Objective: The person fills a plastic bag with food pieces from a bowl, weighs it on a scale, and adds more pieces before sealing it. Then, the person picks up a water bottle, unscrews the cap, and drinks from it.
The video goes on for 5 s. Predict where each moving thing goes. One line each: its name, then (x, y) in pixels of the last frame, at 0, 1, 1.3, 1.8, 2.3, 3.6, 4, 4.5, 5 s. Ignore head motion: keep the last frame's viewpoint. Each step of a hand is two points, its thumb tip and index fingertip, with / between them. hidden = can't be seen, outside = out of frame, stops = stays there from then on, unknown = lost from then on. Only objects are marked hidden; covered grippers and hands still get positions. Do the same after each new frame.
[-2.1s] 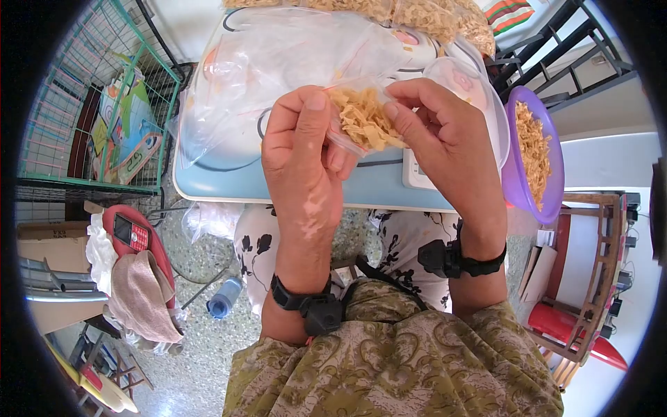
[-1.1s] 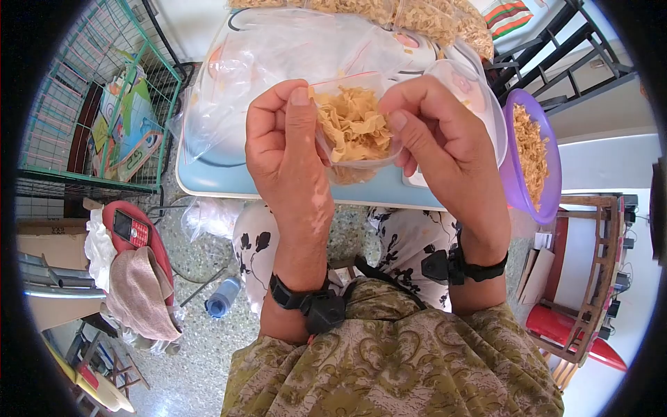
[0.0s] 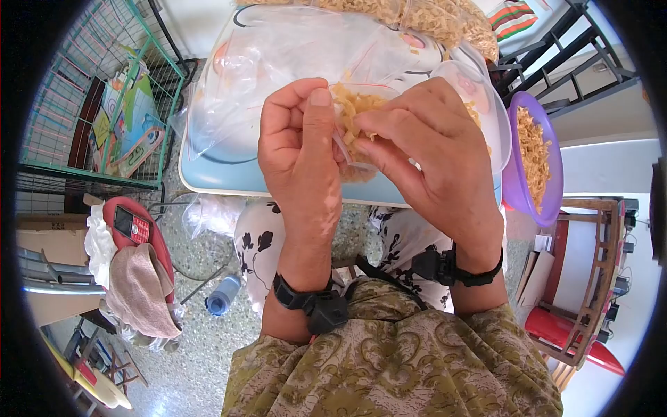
clear zip bag of yellow food pieces: (356, 120) (358, 114) (361, 119) (367, 127) (351, 130) (368, 120) (385, 118) (382, 129) (364, 151)
left hand: (318, 92)/(319, 84) (332, 90)/(332, 85) unknown
right hand: (377, 148)/(371, 123) (375, 138)/(375, 124) (368, 131)/(369, 125) (401, 102)/(407, 84) (386, 110)/(385, 104) (427, 88)/(421, 82) (424, 86)/(419, 82) (431, 111)/(429, 92) (379, 149)/(366, 121)

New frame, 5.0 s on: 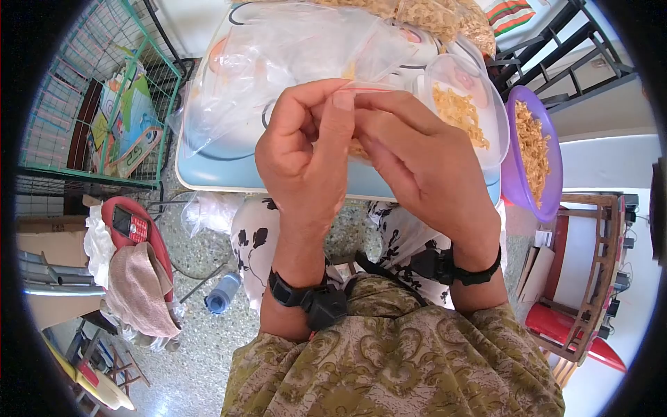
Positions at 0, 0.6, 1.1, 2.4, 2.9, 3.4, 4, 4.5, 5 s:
clear zip bag of yellow food pieces: (359, 144) (374, 119) (398, 117) (400, 121) (394, 122) (397, 121) (417, 117) (401, 136) (400, 148)
large handful of yellow food pieces: (459, 113) (459, 113) (459, 113) (455, 107) (449, 110) (463, 110) (511, 96) (422, 125) (411, 135)
left hand: (341, 95)/(344, 85) (337, 87)/(339, 79) (367, 88)/(365, 78) (372, 92)/(371, 81) (365, 91)/(363, 79) (365, 88)/(363, 80) (380, 89)/(379, 81) (374, 90)/(372, 87) (376, 90)/(377, 90)
right hand: (375, 142)/(360, 114) (488, 116)/(486, 97) (462, 118)/(465, 93) (449, 114)/(443, 81) (443, 107)/(441, 95) (465, 95)/(465, 89) (503, 80)/(505, 64) (419, 118)/(417, 101) (414, 130)/(399, 111)

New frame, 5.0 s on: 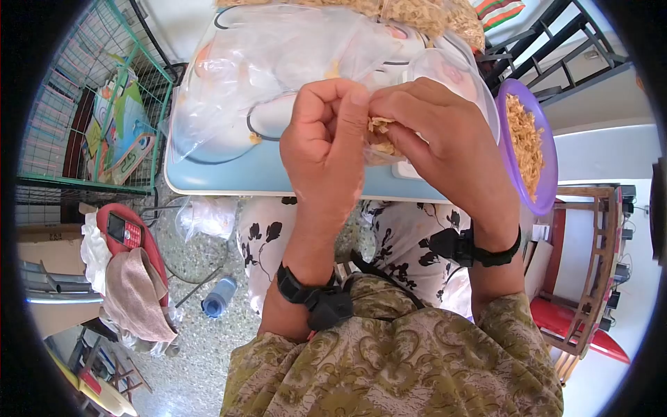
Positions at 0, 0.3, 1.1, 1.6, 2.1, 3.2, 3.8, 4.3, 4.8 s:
clear zip bag of yellow food pieces: (382, 144) (376, 136) (365, 129) (365, 118) (359, 121) (365, 119) (371, 114) stops
small clump of yellow food pieces: (432, 111) (432, 111) (432, 111) (432, 111) (432, 111) (432, 111) (432, 111) (426, 104) (422, 97)
left hand: (355, 86)/(357, 87) (350, 86)/(352, 88) (338, 80)/(339, 82) (330, 78)/(332, 82) stops
right hand: (397, 125)/(380, 106) (394, 128)/(377, 102) (387, 118)/(368, 97) (399, 117)/(387, 97) (382, 145)/(377, 123) (391, 119)/(384, 102) (432, 119)/(438, 90) (433, 112)/(431, 89) (419, 99)/(418, 82)

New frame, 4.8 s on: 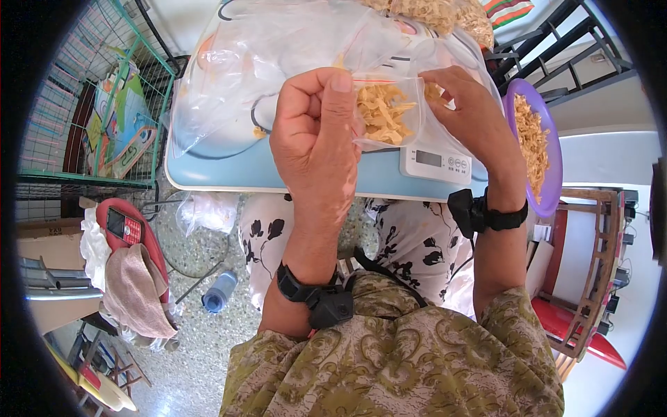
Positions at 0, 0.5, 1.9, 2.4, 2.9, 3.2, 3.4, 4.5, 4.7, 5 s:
clear zip bag of yellow food pieces: (385, 112) hidden (380, 112) (374, 118) (374, 118) (374, 119) (373, 120) (366, 130) (362, 115) (362, 113)
small clump of yellow food pieces: (435, 95) (433, 93) (424, 86) (395, 93) (390, 96) (391, 94) (385, 98) hidden hidden hidden
right hand: (430, 97)/(429, 79) (437, 91)/(438, 85) (433, 85)/(428, 62) (407, 93)/(402, 69) (402, 97)/(397, 74) (405, 96)/(399, 73) (400, 97)/(396, 77) (367, 91)/(370, 92) (376, 87)/(376, 78) (373, 87)/(380, 87)

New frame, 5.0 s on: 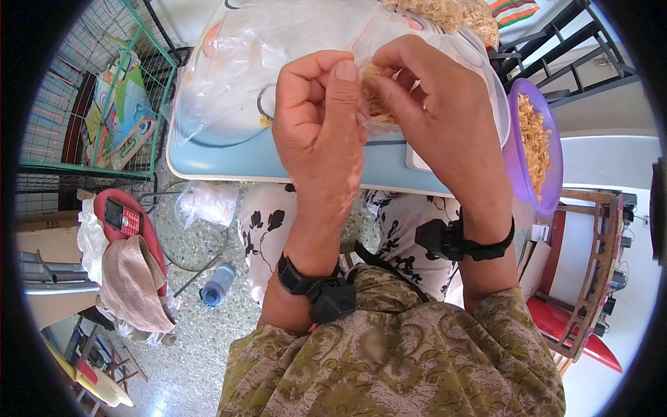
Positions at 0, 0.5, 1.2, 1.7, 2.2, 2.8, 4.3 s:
clear zip bag of yellow food pieces: (376, 102) (380, 129) (377, 102) (378, 104) (385, 102) (379, 101) (373, 100)
left hand: (345, 61)/(346, 57) (362, 67)/(358, 58) (345, 61)/(344, 55) (347, 62)/(345, 55) (344, 61)/(342, 55) (335, 58)/(332, 54) (327, 61)/(317, 54)
right hand: (387, 77)/(393, 78) (377, 99)/(391, 102) (393, 95)/(385, 69) (397, 94)/(390, 74) (404, 73)/(403, 53) (408, 80)/(410, 68) (408, 97)/(382, 77)

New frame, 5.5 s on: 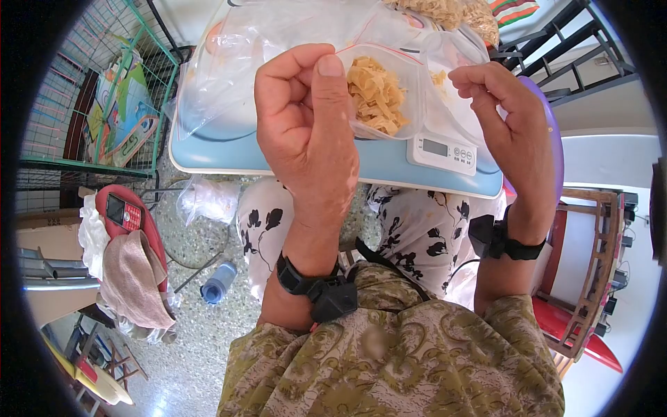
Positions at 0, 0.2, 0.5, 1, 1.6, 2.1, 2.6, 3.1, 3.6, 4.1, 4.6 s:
right hand: (473, 86)/(467, 76) (473, 90)/(464, 84) (449, 97)/(442, 94) (446, 86)/(441, 81) (438, 85)/(436, 70) (443, 90)/(445, 76) (442, 94)/(441, 87) (448, 99)/(452, 84) (438, 93)/(440, 81) (438, 88)/(440, 81) (445, 77)/(447, 57)

